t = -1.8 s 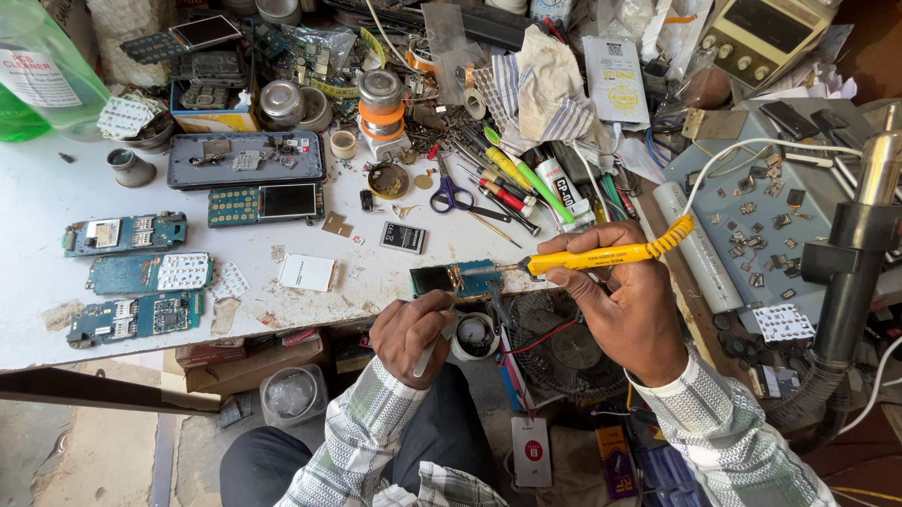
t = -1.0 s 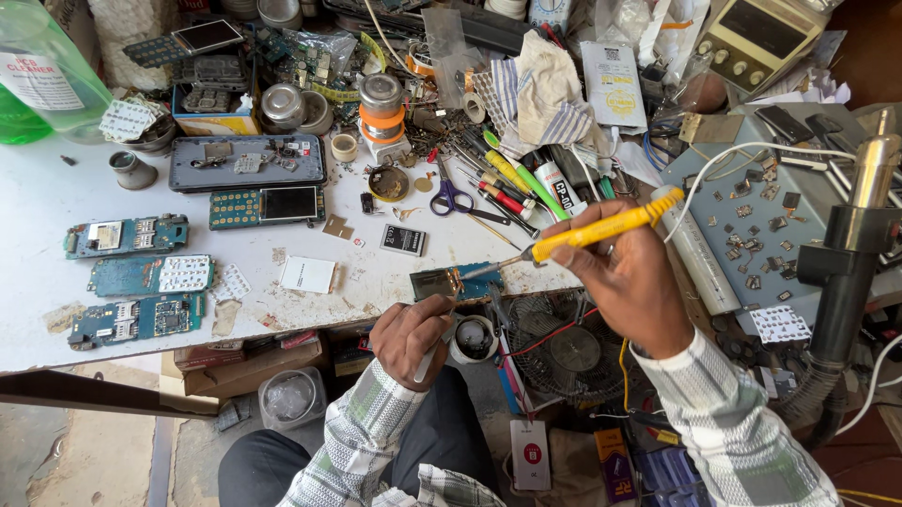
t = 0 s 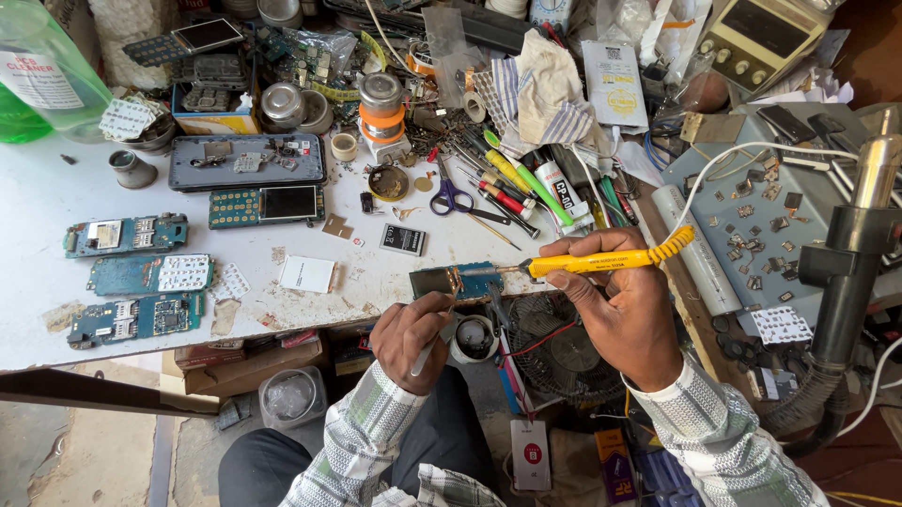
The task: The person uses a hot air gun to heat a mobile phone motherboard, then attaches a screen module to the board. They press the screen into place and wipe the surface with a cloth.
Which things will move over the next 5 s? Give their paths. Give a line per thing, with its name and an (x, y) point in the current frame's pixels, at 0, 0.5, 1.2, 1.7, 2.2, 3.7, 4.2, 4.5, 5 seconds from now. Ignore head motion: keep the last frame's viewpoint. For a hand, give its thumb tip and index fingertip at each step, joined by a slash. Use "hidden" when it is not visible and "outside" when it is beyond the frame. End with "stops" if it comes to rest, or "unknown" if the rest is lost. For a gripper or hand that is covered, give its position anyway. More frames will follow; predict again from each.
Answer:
yellow soldering iron: (585, 262) (586, 260) (587, 236) (585, 263) (584, 260) (582, 259) (580, 233) (574, 217) (582, 255)
left hand: (430, 314)/(437, 312) (437, 315)/(443, 310) (437, 314)/(443, 312) (436, 319)/(444, 311) (436, 315)/(444, 310) (441, 311)/(443, 308) stops
right hand: (558, 276)/(578, 253) (559, 273)/(580, 250) (559, 251)/(577, 229) (556, 276)/(577, 250) (554, 274)/(577, 249) (550, 274)/(571, 250) (552, 247)/(571, 224) (553, 231)/(570, 208) (552, 271)/(573, 245)

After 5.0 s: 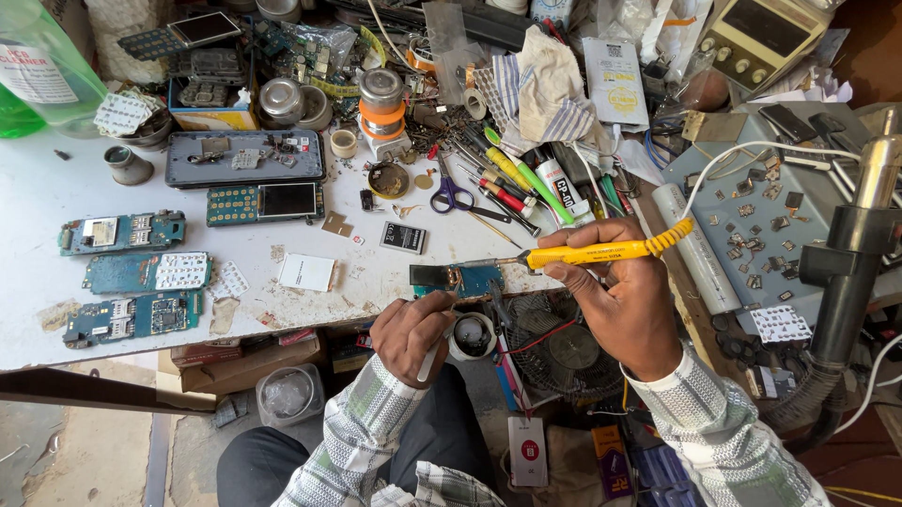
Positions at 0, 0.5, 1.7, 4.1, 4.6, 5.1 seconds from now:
yellow soldering iron: (584, 253) (666, 318) (816, 491) outside outside hidden
small black screen module: (430, 276) (426, 273) (428, 214) (449, 230) stops
metal tweezers: (427, 361) (391, 326) (376, 178) hidden hidden (401, 216)
left hand: (444, 312)/(442, 313) (412, 294)/(417, 300) (400, 183)/(390, 174) unknown
right hand: (553, 269)/(575, 243) (630, 315)/(677, 308) outside/(826, 496) outside outside (832, 455)/(886, 431)

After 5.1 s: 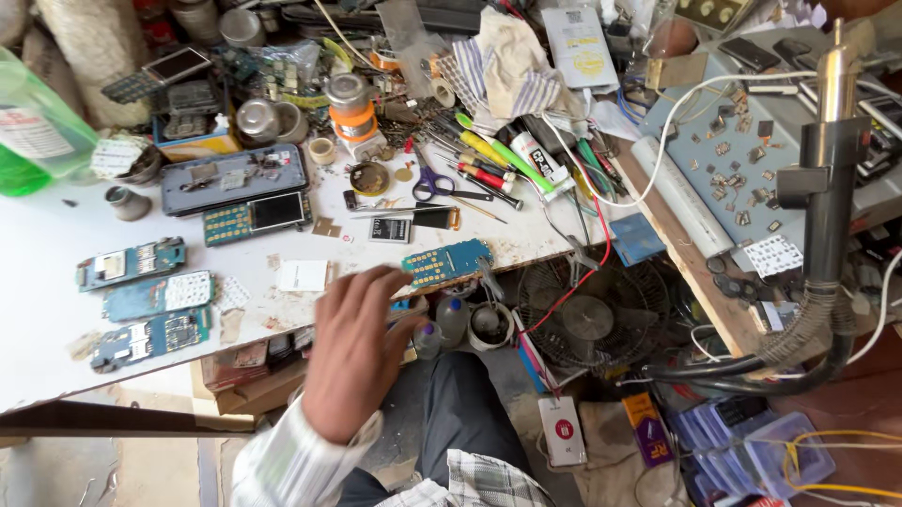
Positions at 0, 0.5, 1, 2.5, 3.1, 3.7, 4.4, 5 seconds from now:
blue phone motherboard: (445, 263) (448, 263) (421, 271) (334, 376) (331, 368) (321, 351) (355, 255) (352, 252)
thin wooden stick: (481, 210) (481, 210) (481, 210) (362, 169) (364, 168) (371, 166) (424, 231) (419, 226)
grey spring clamp: (489, 282) (487, 282) (509, 274) hidden hidden hidden hidden (510, 276)
left hand: (415, 324)/(403, 275) (432, 293)/(424, 229) (415, 304)/(382, 236) (348, 410)/(276, 359) (348, 403)/(275, 350) (337, 384)/(263, 328) (378, 284)/(275, 262) (376, 280)/(276, 265)
right hand: (843, 377)/(897, 345) (512, 286)/(488, 295) (531, 286)/(494, 297) (376, 168)/(382, 162) (378, 167)/(383, 163) (385, 166)/(388, 160) (431, 237)/(431, 225) (410, 234)/(410, 228)

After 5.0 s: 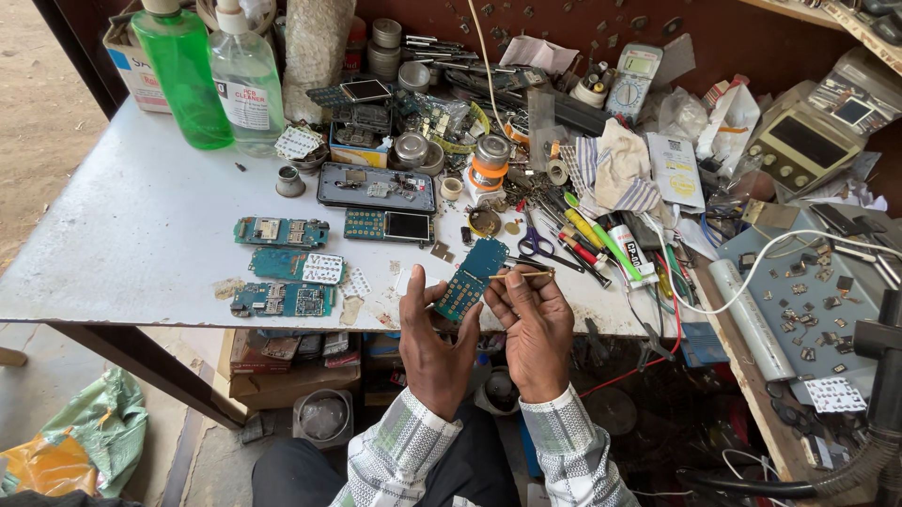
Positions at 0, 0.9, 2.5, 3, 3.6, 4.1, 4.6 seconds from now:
yellow soldering iron: hidden hidden hidden outside outside outside (740, 502)
blue phone motherboard: (471, 279) (512, 303) (505, 300) hidden hidden (460, 293) (507, 324)
thin wooden stick: (520, 275) (599, 281) hidden (594, 292) stops
left hand: (474, 310)/(412, 270) (505, 335)/(461, 271) (495, 330)/(461, 276) (493, 301)/(486, 254) (485, 301)/(480, 265) (500, 295)/(486, 264) (482, 348)/(496, 332)
right hand: (516, 279)/(515, 274) (604, 293)/(609, 279) (569, 375)/(569, 331) outside outside outside (720, 506)/outside

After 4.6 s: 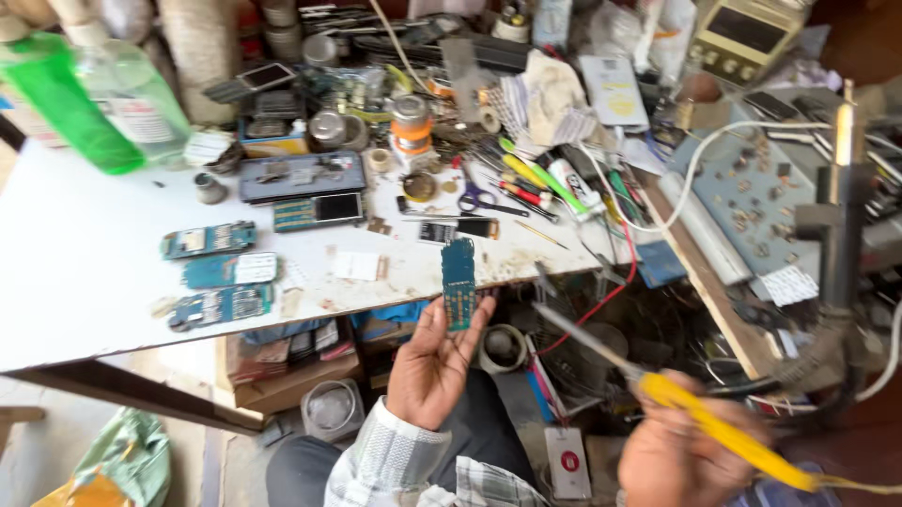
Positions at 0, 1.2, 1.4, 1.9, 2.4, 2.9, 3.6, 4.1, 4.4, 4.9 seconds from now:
yellow soldering iron: (691, 406) (552, 369) (552, 371) (554, 363) stops
blue phone motherboard: (458, 283) (444, 297) stops
left hand: (436, 312)/(451, 293) (435, 327)/(433, 316) stops
right hand: (679, 414)/(714, 413) (535, 369)/(553, 355) (535, 370)/(552, 356) (538, 363)/(555, 352) stops

